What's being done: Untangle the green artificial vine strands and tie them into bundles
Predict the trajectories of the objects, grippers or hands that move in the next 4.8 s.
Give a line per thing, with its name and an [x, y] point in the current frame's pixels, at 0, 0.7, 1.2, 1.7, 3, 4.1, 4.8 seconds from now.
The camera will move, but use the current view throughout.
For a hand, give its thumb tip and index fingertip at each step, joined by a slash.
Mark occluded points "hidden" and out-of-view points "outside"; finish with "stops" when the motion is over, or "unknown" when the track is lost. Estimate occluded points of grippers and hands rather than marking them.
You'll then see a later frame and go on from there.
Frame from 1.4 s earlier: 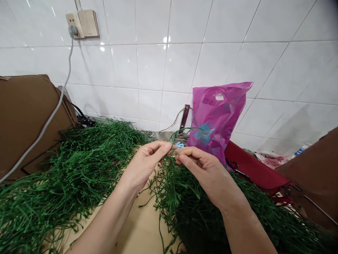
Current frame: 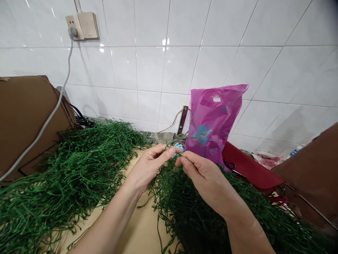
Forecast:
green artificial vine strand: [177, 152] [178, 153] [174, 150] [150, 139] [164, 161] [173, 155] [174, 152]
left hand: [177, 149]/[182, 152] [179, 151]/[177, 160] [175, 148]/[173, 154] [153, 134]/[150, 140] [159, 141]/[165, 143] [172, 156]/[172, 159] [169, 155]/[165, 159]
right hand: [182, 156]/[180, 169] [181, 156]/[177, 157] [173, 153]/[170, 160] [180, 176]/[174, 181] [163, 157]/[162, 164] [172, 153]/[174, 151] [174, 151]/[172, 156]

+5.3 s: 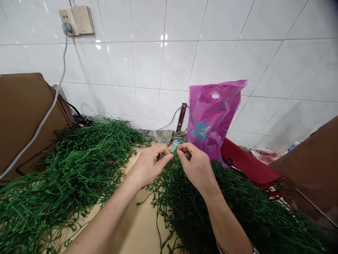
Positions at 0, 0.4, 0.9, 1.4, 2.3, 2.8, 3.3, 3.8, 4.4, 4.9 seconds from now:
green artificial vine strand: [175, 152] [179, 151] [174, 151] [178, 154] [175, 148] [177, 148] [178, 149] [177, 151] [178, 150] [164, 152]
left hand: [172, 155]/[166, 163] [171, 151]/[163, 159] [172, 153]/[168, 160] [173, 156]/[170, 163] [173, 149]/[171, 157] [175, 148]/[176, 152] [176, 151]/[176, 157] [176, 154]/[172, 163] [178, 150]/[175, 160] [172, 144]/[168, 151]
right hand: [181, 149]/[179, 149] [208, 150]/[203, 150] [179, 151]/[181, 149] [183, 153]/[179, 154] [225, 151]/[221, 149] [182, 151]/[179, 151] [180, 151]/[177, 152] [180, 151]/[177, 152] [225, 150]/[220, 153] [229, 155]/[226, 157]

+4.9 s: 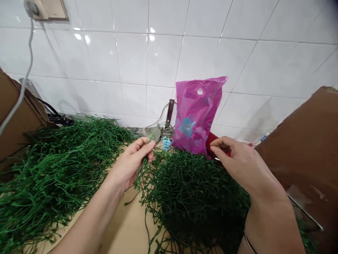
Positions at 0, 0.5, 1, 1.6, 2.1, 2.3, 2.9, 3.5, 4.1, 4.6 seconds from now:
green artificial vine strand: [149, 150] [147, 149] [164, 153] [163, 150] [159, 148] [158, 149] [163, 156] [155, 147] [148, 137] [155, 140]
left hand: [157, 141]/[154, 148] [159, 137]/[153, 153] [170, 158]/[172, 153] [165, 154]/[164, 153] [159, 153]/[156, 155] [161, 152]/[153, 156] [174, 156]/[174, 160] [162, 146]/[165, 141] [155, 141]/[159, 139] [160, 147]/[159, 148]
right hand: [211, 148]/[209, 150] [203, 170]/[202, 171] [170, 157]/[172, 160] [168, 154]/[167, 151] [166, 150]/[163, 153] [163, 148]/[161, 154] unknown

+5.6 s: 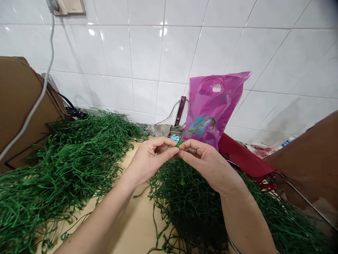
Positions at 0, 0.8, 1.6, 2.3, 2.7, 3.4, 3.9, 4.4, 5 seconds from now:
green artificial vine strand: [180, 143] [179, 144] [183, 139] [171, 137] [166, 131] [181, 149] [175, 144] [172, 141] [176, 148]
left hand: [179, 150]/[180, 149] [183, 147]/[181, 153] [180, 147]/[178, 149] [167, 135]/[166, 140] [173, 139]/[170, 140] [182, 150]/[182, 148] [175, 143]/[170, 145] [172, 143]/[171, 146] [180, 150]/[174, 154]
right hand: [177, 152]/[177, 155] [186, 155]/[183, 159] [174, 152]/[168, 153] [184, 159]/[191, 173] [206, 158]/[202, 155] [173, 156]/[176, 161] [184, 141]/[178, 147] [178, 152]/[179, 152] [181, 147]/[178, 151]

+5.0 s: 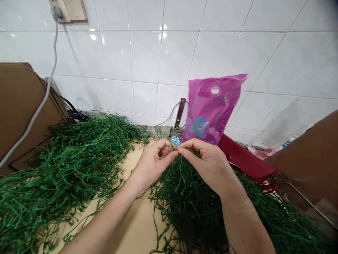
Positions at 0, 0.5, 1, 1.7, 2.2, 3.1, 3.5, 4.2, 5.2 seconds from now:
green artificial vine strand: [176, 149] [174, 152] [174, 150] [173, 153] [168, 140] [170, 145] [173, 146] [175, 150] [176, 150]
left hand: [179, 151]/[174, 155] [179, 157]/[173, 157] [183, 158]/[172, 157] [173, 160]/[169, 159] [175, 150]/[168, 151] [176, 149]/[169, 151] [175, 148]/[173, 150] [176, 155]/[173, 156] [178, 153]/[174, 155]
right hand: [180, 149]/[177, 152] [180, 152]/[175, 157] [198, 148]/[191, 149] [181, 161]/[182, 167] [197, 154]/[194, 155] [175, 154]/[176, 157] [176, 151]/[175, 153] [176, 151]/[177, 155] [195, 149]/[191, 151]

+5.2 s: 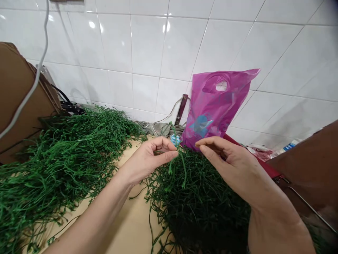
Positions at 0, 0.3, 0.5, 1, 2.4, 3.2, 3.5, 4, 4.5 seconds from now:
green artificial vine strand: [177, 149] [181, 144] [185, 139] [176, 147] [178, 146] [178, 150] [176, 153] [173, 165] [179, 152]
left hand: [180, 153]/[175, 154] [178, 154]/[176, 156] [179, 154]/[176, 158] [179, 152]/[173, 157] [178, 146]/[177, 152] [179, 157]/[174, 154] [174, 157]/[172, 158] [169, 181]/[168, 173] [177, 148]/[172, 144]
right hand: [198, 149]/[193, 151] [179, 154]/[177, 156] [182, 153]/[178, 154] [181, 155]/[176, 157] [173, 153]/[168, 159] [177, 153]/[177, 158] [177, 158]/[175, 158] [176, 169]/[179, 184] [200, 162]/[194, 164]

